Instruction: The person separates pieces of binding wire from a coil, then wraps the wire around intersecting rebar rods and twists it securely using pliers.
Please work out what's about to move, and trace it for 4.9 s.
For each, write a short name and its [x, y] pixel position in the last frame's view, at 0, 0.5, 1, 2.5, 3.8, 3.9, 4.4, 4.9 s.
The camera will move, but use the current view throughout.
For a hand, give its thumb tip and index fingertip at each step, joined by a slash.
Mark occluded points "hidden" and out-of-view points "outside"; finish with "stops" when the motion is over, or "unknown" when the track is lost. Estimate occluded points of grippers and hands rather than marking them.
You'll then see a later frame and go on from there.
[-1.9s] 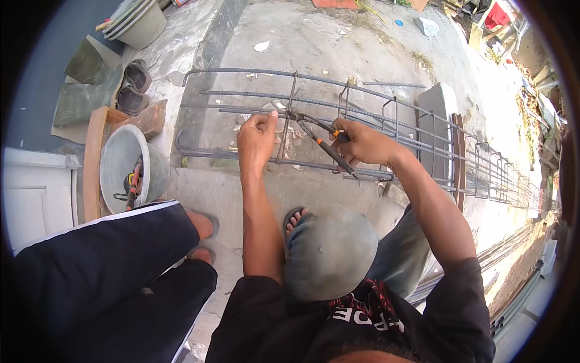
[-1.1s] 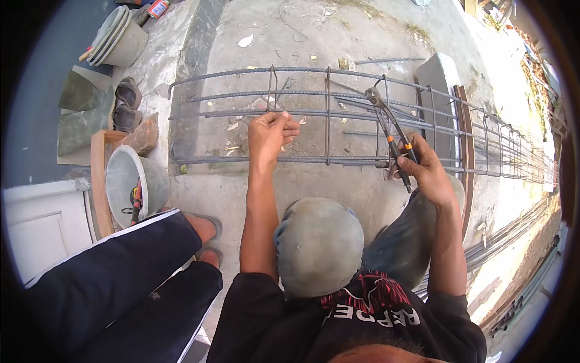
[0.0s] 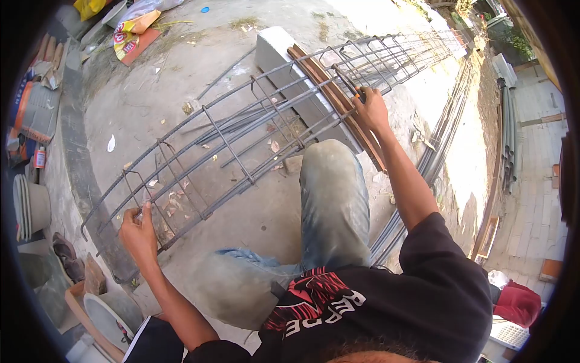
black pliers with orange bands: [352, 88] [341, 97] stops
thin piece of binding wire: [143, 208] [139, 197] [144, 215] [135, 223] [164, 206] [168, 201] [170, 211] [186, 215]
left hand: [139, 207]/[136, 212] [138, 201]/[135, 209] [146, 218]/[142, 216] [135, 247]/[132, 241] [140, 214]/[140, 203] [143, 209]/[144, 196] [146, 205]/[157, 197] [169, 203]/[178, 208]
right hand: [353, 98]/[360, 88] [344, 88]/[347, 77] [189, 198]/[194, 201] [142, 195]/[144, 192] [168, 204]/[176, 219] [173, 197]/[180, 213] [177, 217]/[178, 211] [205, 223]/[189, 213]

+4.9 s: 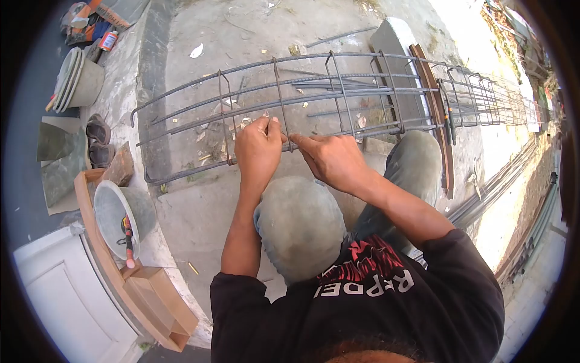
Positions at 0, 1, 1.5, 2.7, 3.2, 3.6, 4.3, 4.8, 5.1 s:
thin piece of binding wire: [286, 137] [282, 101] [282, 93] [279, 102] [285, 105] [283, 113] [280, 96] [280, 90] [282, 102]
left hand: [275, 117]/[277, 128] [276, 94]/[274, 98] [277, 98]/[274, 96] [277, 108]/[276, 102] [276, 107]/[275, 101] [276, 106]/[274, 101] [280, 106]/[277, 103] [283, 101]/[277, 100] [284, 101]/[277, 101]
right hand: [305, 152]/[294, 136] [296, 116]/[295, 110] [293, 90]/[294, 87] [283, 100]/[287, 106] [297, 126]/[293, 104] [287, 123]/[288, 116] [293, 90]/[293, 89] [282, 81]/[283, 79] [399, 47]/[401, 45]

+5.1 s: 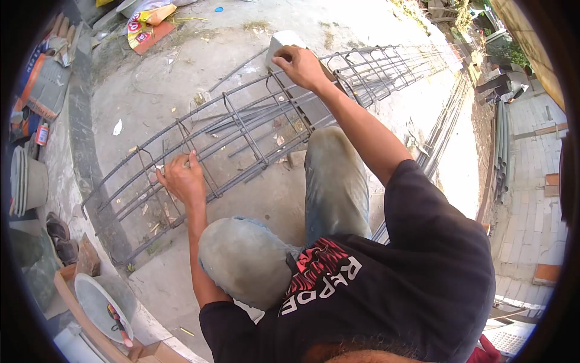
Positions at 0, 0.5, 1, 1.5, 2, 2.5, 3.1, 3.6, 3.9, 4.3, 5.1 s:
black pliers with orange bands: [348, 87] [345, 70] [210, 111] [194, 122] [201, 137] [202, 134] [200, 128] [190, 133] [196, 135] [201, 118] [200, 120]
thin piece of binding wire: [193, 156] [203, 163] [197, 155] [196, 157] [196, 157] [196, 158] [195, 156] [195, 155] [195, 156] [193, 158] hidden
left hand: [194, 154]/[189, 157] [207, 163]/[204, 160] [200, 163]/[201, 156] [200, 163]/[202, 155] [200, 162]/[202, 155] [199, 161]/[201, 155] [200, 160]/[202, 154] [201, 159]/[203, 152] [201, 162]/[202, 157] [205, 170]/[201, 164] [205, 120]/[185, 119]
right hand: [278, 61]/[281, 59] [343, 84]/[345, 80] [222, 107]/[206, 104] [202, 121]/[182, 116] [212, 139]/[198, 127] [204, 132]/[206, 125] [206, 125]/[199, 113] [192, 131]/[186, 123] [200, 144]/[202, 125] [201, 108]/[206, 104] [197, 126]/[200, 122]

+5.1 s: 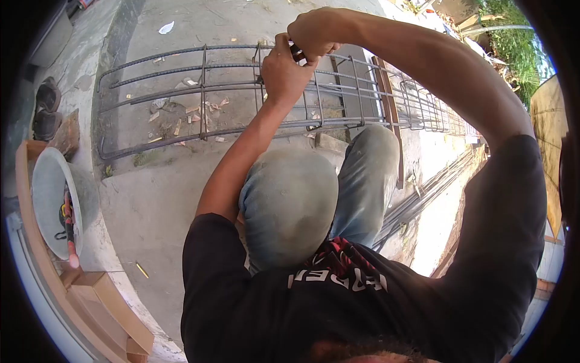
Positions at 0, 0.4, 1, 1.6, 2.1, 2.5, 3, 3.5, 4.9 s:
black pliers with orange bands: [297, 53] [305, 59] [303, 69] [335, 104] [415, 110] [408, 118] stops
thin piece of binding wire: hidden hidden hidden [327, 29] outside [414, 103] [387, 100] [323, 82] [323, 75]
left hand: [310, 54]/[293, 41] [314, 61]/[303, 50] [313, 71]/[311, 53] [321, 37]/[317, 52] [346, 6]/[341, 17] [417, 110]/[401, 117] [389, 102]/[379, 100] [309, 72]/[298, 72] [319, 76]/[312, 74]
right hand: [307, 52]/[309, 52] [326, 66]/[321, 62] [323, 71]/[325, 64] [362, 126]/[356, 105] [419, 121]/[418, 120] [423, 88]/[409, 84] [387, 105]/[390, 85] [339, 101]/[341, 102] [334, 77]/[335, 78]

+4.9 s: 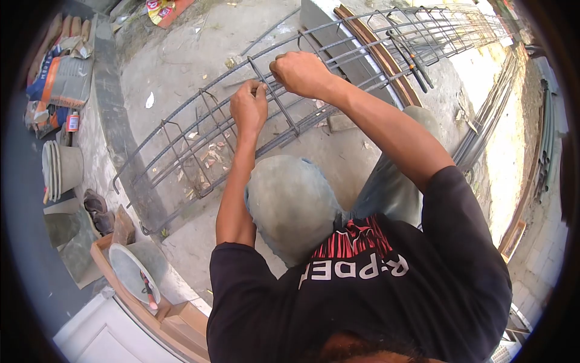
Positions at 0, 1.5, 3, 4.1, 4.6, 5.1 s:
black pliers with orange bands: [410, 60] [410, 60] [410, 60] [409, 36] [295, 60] [277, 68]
thin piece of binding wire: [269, 82] [276, 96] [263, 93] stops
left hand: [265, 86]/[261, 87] [267, 97]/[264, 93] [268, 96]/[264, 93] [261, 105]/[250, 83] [260, 100]/[255, 86] [257, 95]/[239, 76]
right hand: [280, 77]/[283, 77] [294, 99]/[298, 98] [266, 87]/[271, 85] [418, 56]/[423, 54] [318, 52]/[307, 39] [290, 52]/[277, 42]

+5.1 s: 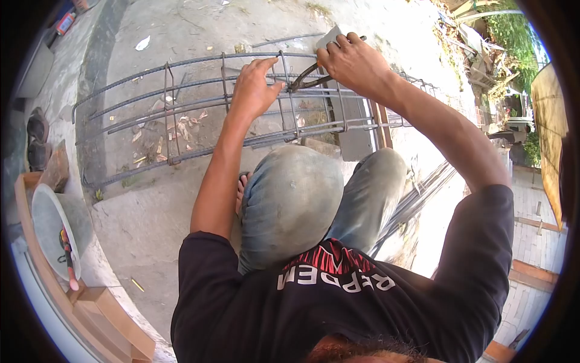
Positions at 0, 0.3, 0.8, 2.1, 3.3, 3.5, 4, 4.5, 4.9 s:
black pliers with orange bands: [317, 74] [337, 86] [313, 62] [319, 66] [387, 123] [433, 126] [412, 102] [355, 114] [355, 114]
left hand: [283, 86]/[277, 61] [330, 95]/[328, 67] [329, 66]/[315, 39] [342, 79]/[339, 67] [319, 68]/[316, 55] [291, 66]/[281, 56] [297, 83]/[278, 95] [291, 86]/[274, 96] [283, 81]/[272, 90]
right hand: [339, 67]/[332, 54] [342, 98]/[343, 88] [331, 54]/[335, 45] [345, 62]/[340, 52] [388, 149]/[383, 136] [423, 153]/[424, 134] [405, 121]/[415, 108] [409, 146]/[414, 139] [407, 224]/[406, 226]

